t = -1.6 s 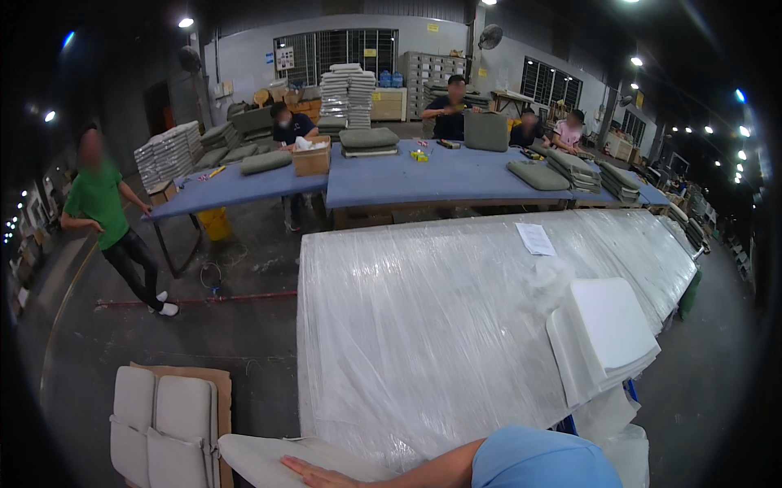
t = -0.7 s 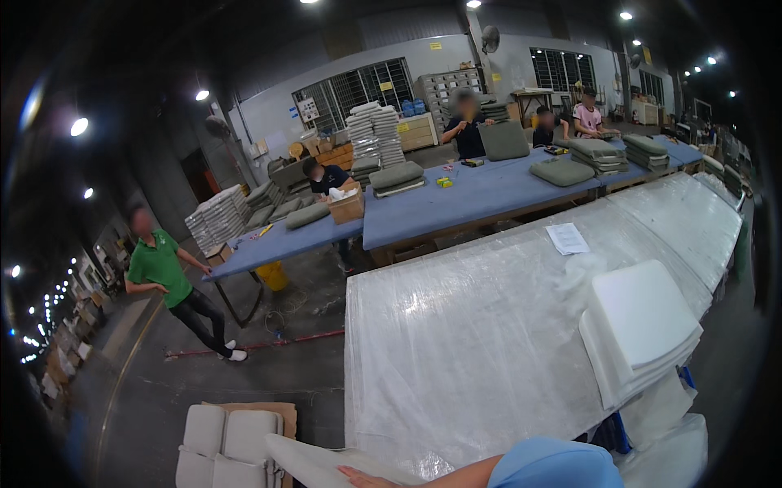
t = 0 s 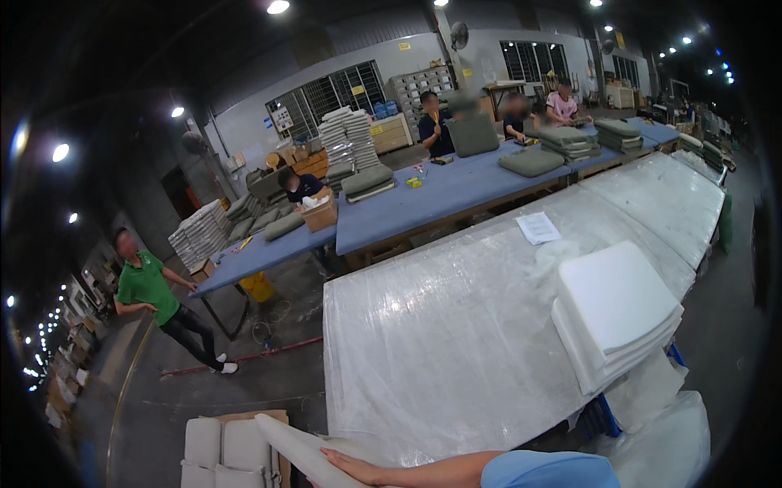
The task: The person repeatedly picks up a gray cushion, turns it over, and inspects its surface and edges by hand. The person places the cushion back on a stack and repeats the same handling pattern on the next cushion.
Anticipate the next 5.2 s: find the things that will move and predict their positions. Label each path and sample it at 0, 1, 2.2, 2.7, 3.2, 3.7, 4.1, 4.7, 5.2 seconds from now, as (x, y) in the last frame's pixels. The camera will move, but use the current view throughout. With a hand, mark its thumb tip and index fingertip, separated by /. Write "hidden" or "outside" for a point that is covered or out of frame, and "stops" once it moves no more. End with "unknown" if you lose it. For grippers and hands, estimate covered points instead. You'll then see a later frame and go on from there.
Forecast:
light gray fabric cushion: (320, 460) (339, 477) (317, 471) (338, 465) (332, 474) (333, 480) (342, 481) (324, 477) (323, 473)
left hand: (310, 472)/(317, 459) outside/(322, 485) (307, 480)/(292, 477) (310, 474)/(301, 464) outside outside outside (281, 479)/(291, 463) (251, 433)/(263, 421)
right hand: (325, 454)/(315, 447) (334, 485)/(326, 470) (329, 467)/(320, 456) (348, 451)/(343, 447) (360, 474)/(346, 462) (358, 477)/(349, 469) (377, 487)/(366, 475) (309, 443)/(302, 437) (276, 411)/(274, 416)

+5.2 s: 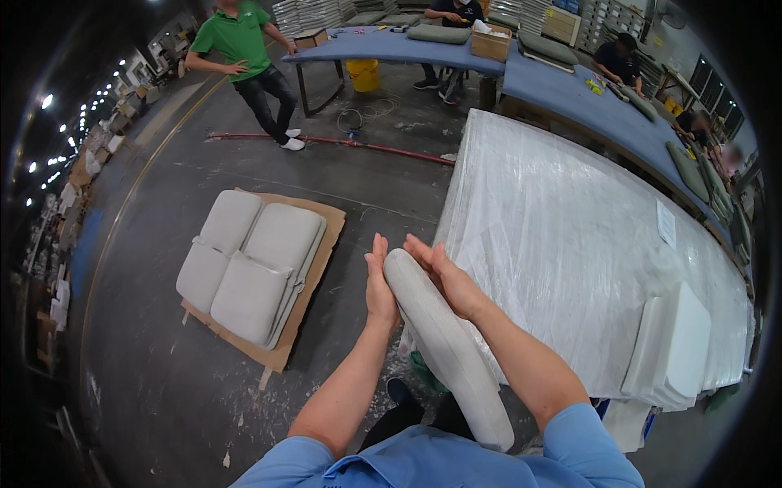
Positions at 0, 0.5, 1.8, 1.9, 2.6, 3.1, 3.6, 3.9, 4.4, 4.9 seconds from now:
light gray fabric cushion: (446, 348) (433, 329) (420, 302) (417, 298) (428, 324) (432, 321) (434, 282) (433, 295) (433, 330) (432, 343)
left hand: (365, 254)/(379, 237) (371, 264)/(394, 249) (358, 243)/(358, 227) (358, 245)/(357, 231) (396, 268)/(391, 263) (371, 268)/(368, 265) (372, 241)/(380, 225) (368, 247)/(391, 238) (384, 277)/(392, 263) (393, 279)/(397, 268)
right hand: (439, 242)/(408, 239) (420, 261)/(399, 255) (404, 253)/(375, 246) (404, 251)/(374, 248) (417, 270)/(400, 274) (421, 259)/(395, 268) (411, 240)/(375, 222) (408, 242)/(381, 231) (405, 267)/(389, 257) (404, 274)/(392, 273)

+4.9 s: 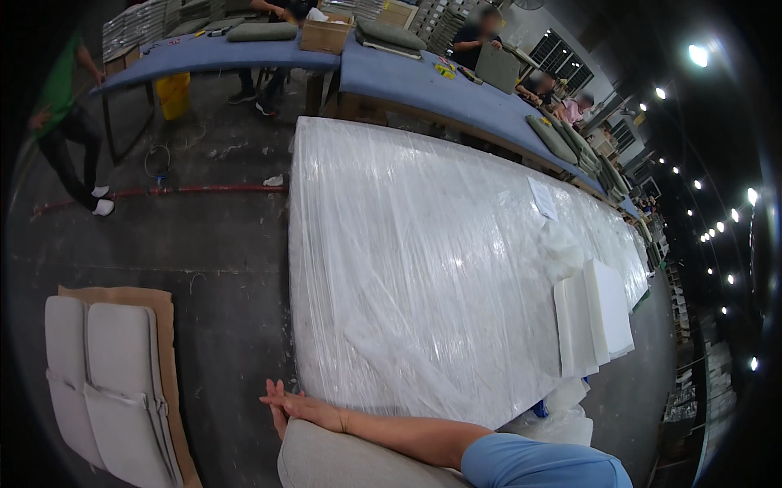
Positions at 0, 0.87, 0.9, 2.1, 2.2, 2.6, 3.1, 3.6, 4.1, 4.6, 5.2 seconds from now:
light gray fabric cushion: (364, 465) outside outside (398, 447) (403, 443) outside (371, 470) (390, 455) (368, 470) (401, 457) (402, 460)
left hand: (269, 408)/(264, 382) (257, 453)/(252, 413) (259, 452)/(256, 412) (276, 398)/(279, 382) (271, 399)/(272, 380) (267, 484)/(258, 436) (284, 418)/(282, 395) (269, 434)/(266, 417) (361, 446)/(307, 452) (359, 457)/(326, 450) (322, 452)/(317, 447)
right hand: (281, 404)/(262, 397) (347, 420)/(272, 448) (350, 441)/(274, 468) (278, 372)/(291, 415) (279, 370)/(289, 413) outside (282, 418)/(295, 455) (294, 396)/(283, 404) (345, 484)/(296, 453) (340, 453)/(317, 439) (313, 430)/(304, 421)

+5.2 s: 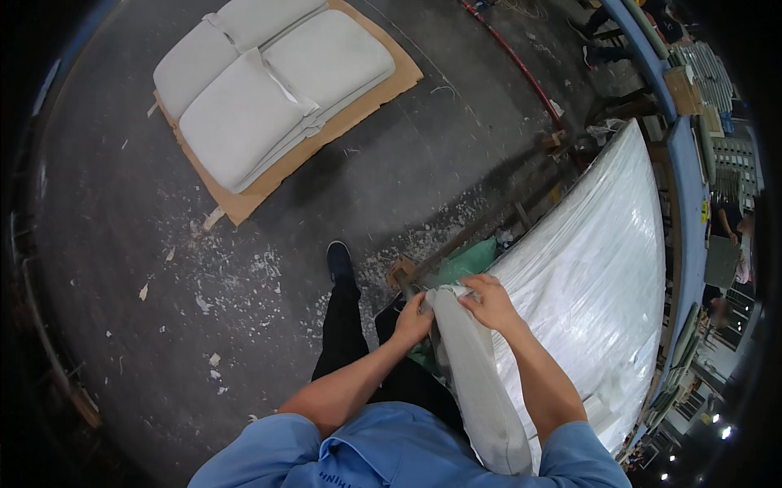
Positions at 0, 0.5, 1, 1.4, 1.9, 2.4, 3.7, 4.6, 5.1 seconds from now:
light gray fabric cushion: (477, 372) (474, 366) (473, 364) (453, 378) (438, 374) (421, 389) (393, 384) (430, 401) (479, 440)
left hand: (429, 305)/(424, 296) (421, 286)/(423, 287) (423, 280)/(432, 285) (426, 277)/(432, 285) (433, 294)/(444, 311) (440, 310)/(443, 296) (479, 324)/(475, 314) (457, 306)/(459, 296) (460, 325)/(451, 340)
right hand: (465, 291)/(465, 278) (451, 265)/(453, 271) (435, 269)/(439, 268) (434, 264)/(433, 262) (436, 253)/(444, 254) (487, 368)/(492, 363) (476, 339)/(475, 340) (492, 424)/(491, 411) (491, 479)/(488, 458)

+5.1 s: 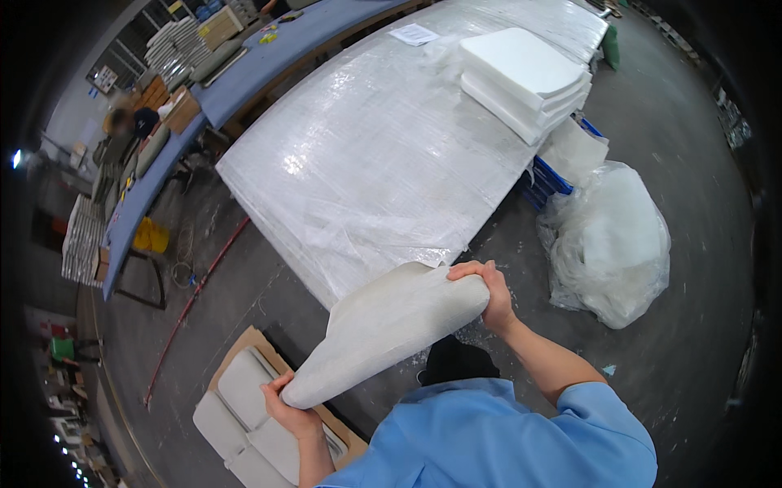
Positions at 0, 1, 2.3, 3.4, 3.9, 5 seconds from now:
light gray fabric cushion: (385, 329) (459, 267) (457, 262) (444, 265) (444, 266) (481, 230)
left hand: (257, 389)/(284, 379) (427, 288)/(429, 253) (438, 298)/(441, 240) (460, 210)/(458, 228) (476, 205)/(482, 221) (480, 178)/(491, 182)
right hand: (489, 262)/(454, 280) (446, 263)/(441, 247) (461, 287)/(451, 249) (478, 275)/(469, 260) (503, 257)/(489, 242) (520, 232)/(508, 218)

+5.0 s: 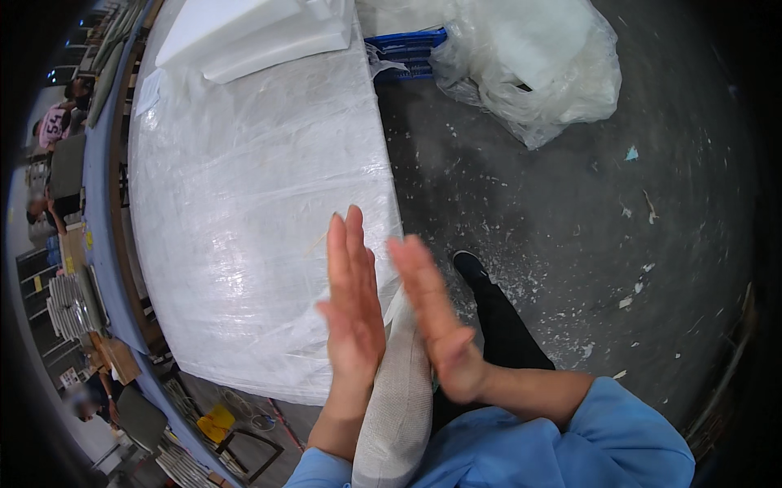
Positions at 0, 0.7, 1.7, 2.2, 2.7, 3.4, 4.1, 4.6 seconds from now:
light gray fabric cushion: (398, 384) (408, 388) (415, 379) (415, 381) (416, 392) (407, 449) (407, 439) (387, 399)
left hand: (309, 303)/(338, 217) (370, 266)/(385, 229) (362, 257)/(372, 224) (371, 255)/(376, 224) (362, 285)/(369, 232) (343, 383)/(356, 274) (407, 367)/(421, 344) (438, 333)/(428, 307)
right hand: (462, 339)/(417, 240) (425, 279)/(410, 225) (439, 257)/(419, 224) (413, 253)/(405, 219) (435, 309)/(407, 236) (450, 474)/(377, 298) (476, 418)/(448, 396) (473, 328)/(468, 315)

